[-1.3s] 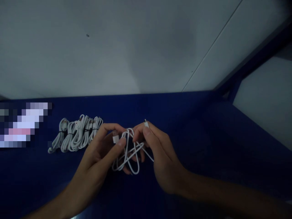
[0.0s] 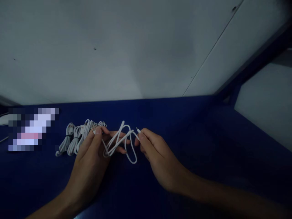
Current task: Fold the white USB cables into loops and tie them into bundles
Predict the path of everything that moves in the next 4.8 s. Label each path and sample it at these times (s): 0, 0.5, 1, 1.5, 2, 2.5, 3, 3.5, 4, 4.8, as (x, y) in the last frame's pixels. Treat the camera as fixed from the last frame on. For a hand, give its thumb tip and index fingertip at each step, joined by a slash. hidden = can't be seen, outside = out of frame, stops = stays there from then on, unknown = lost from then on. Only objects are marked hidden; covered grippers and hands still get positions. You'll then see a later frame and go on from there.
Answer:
white USB cable: (122, 140) (131, 141) (136, 150) (135, 150) (127, 141) (132, 144) (127, 141) (134, 140) (135, 137) (134, 140)
left hand: (106, 127)/(112, 133) (112, 128)/(118, 135) (123, 137)/(132, 152) (143, 158)/(131, 152) (123, 133)/(125, 145) (127, 141)/(122, 156) (120, 131)/(115, 138) (127, 133)/(135, 133) (119, 133)/(133, 135) (127, 137)/(132, 150)
right hand: (138, 131)/(141, 149) (153, 120)/(145, 136) (152, 117)/(145, 134) (148, 122)/(147, 142) (136, 136)/(143, 149) (128, 148)/(143, 156) (136, 154)/(153, 160) (151, 121)/(145, 133) (147, 120)/(147, 137) (136, 132)/(144, 150)

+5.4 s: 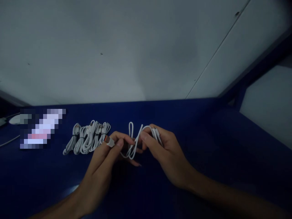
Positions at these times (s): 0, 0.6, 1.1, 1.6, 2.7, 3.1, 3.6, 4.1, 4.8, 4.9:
white USB cable: (137, 141) (138, 140) (140, 141) (142, 142) (145, 147) (143, 147) (143, 148) (143, 149) (141, 149) (141, 149)
left hand: (126, 139)/(136, 145) (123, 134)/(132, 142) (126, 140)/(134, 144) (133, 146)/(136, 144) (138, 152)/(141, 170) (136, 148)/(135, 140) (137, 144)/(136, 140) (139, 145)/(140, 145) (136, 145)/(147, 146) (136, 144)/(146, 146)
right hand: (139, 133)/(144, 147) (144, 136)/(143, 144) (142, 130)/(150, 144) (141, 129)/(152, 143) (138, 131)/(136, 141) (139, 130)/(140, 146) (141, 132)/(148, 150) (141, 133)/(142, 153) (145, 127)/(144, 153) (145, 126)/(144, 151)

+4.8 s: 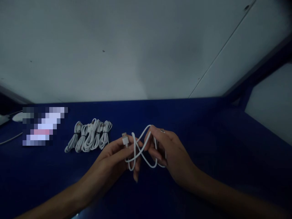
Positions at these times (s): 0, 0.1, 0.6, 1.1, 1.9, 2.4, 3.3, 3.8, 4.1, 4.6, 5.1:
white USB cable: (142, 148) (142, 148) (144, 145) (146, 144) (148, 149) (145, 150) (144, 153) (147, 152) (148, 152) (148, 148) (144, 143)
left hand: (137, 144)/(148, 145) (137, 143)/(148, 145) (130, 135)/(141, 140) (133, 137)/(140, 139) (143, 151)/(146, 148) (143, 157)/(152, 156) (138, 149)/(128, 154) (139, 142)/(138, 139) (142, 145)/(145, 137) (142, 146)/(146, 141) (123, 133)/(126, 137)
right hand: (147, 126)/(146, 152) (147, 126)/(146, 151) (150, 122)/(150, 146) (148, 121)/(143, 138) (141, 131)/(128, 137) (134, 152)/(121, 151) (134, 142)/(128, 147) (136, 138)/(129, 140) (136, 139)/(128, 135) (137, 135)/(130, 124) (143, 131)/(136, 128)

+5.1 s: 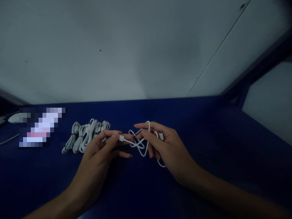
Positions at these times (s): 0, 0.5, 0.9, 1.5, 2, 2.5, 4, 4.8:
white USB cable: (143, 142) (142, 142) (143, 141) (144, 143) (143, 153) (137, 151) (141, 145) (140, 145)
left hand: (122, 133)/(124, 136) (113, 126)/(116, 124) (121, 133)/(124, 122) (116, 125)/(125, 145) (130, 137)/(137, 145) (129, 134)/(150, 145) (128, 136)/(136, 148) (128, 137)/(139, 138)
right hand: (141, 131)/(134, 127) (142, 131)/(135, 128) (139, 134)/(131, 129) (151, 123)/(145, 135) (149, 129)/(151, 156) (136, 131)/(131, 137) (154, 127)/(144, 136) (144, 129)/(140, 143)

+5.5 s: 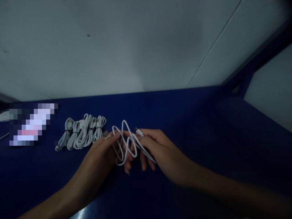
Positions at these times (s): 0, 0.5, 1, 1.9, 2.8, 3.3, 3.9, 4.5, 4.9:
white USB cable: (130, 144) (129, 144) (127, 144) (123, 152) (124, 153) stops
left hand: (125, 132)/(137, 139) (125, 131)/(137, 142) (125, 130)/(138, 143) (130, 137)/(131, 142) (133, 142)/(132, 147) (132, 146)/(132, 145) (133, 148)/(131, 151) (137, 145)/(132, 154) (137, 144)/(132, 155)
right hand: (131, 132)/(125, 156) (131, 133)/(135, 157) (130, 135)/(134, 159) (128, 146)/(131, 165) (130, 150)/(132, 167) (130, 150)/(131, 166) (130, 153)/(130, 165) (130, 157)/(124, 159) (130, 156)/(124, 160)

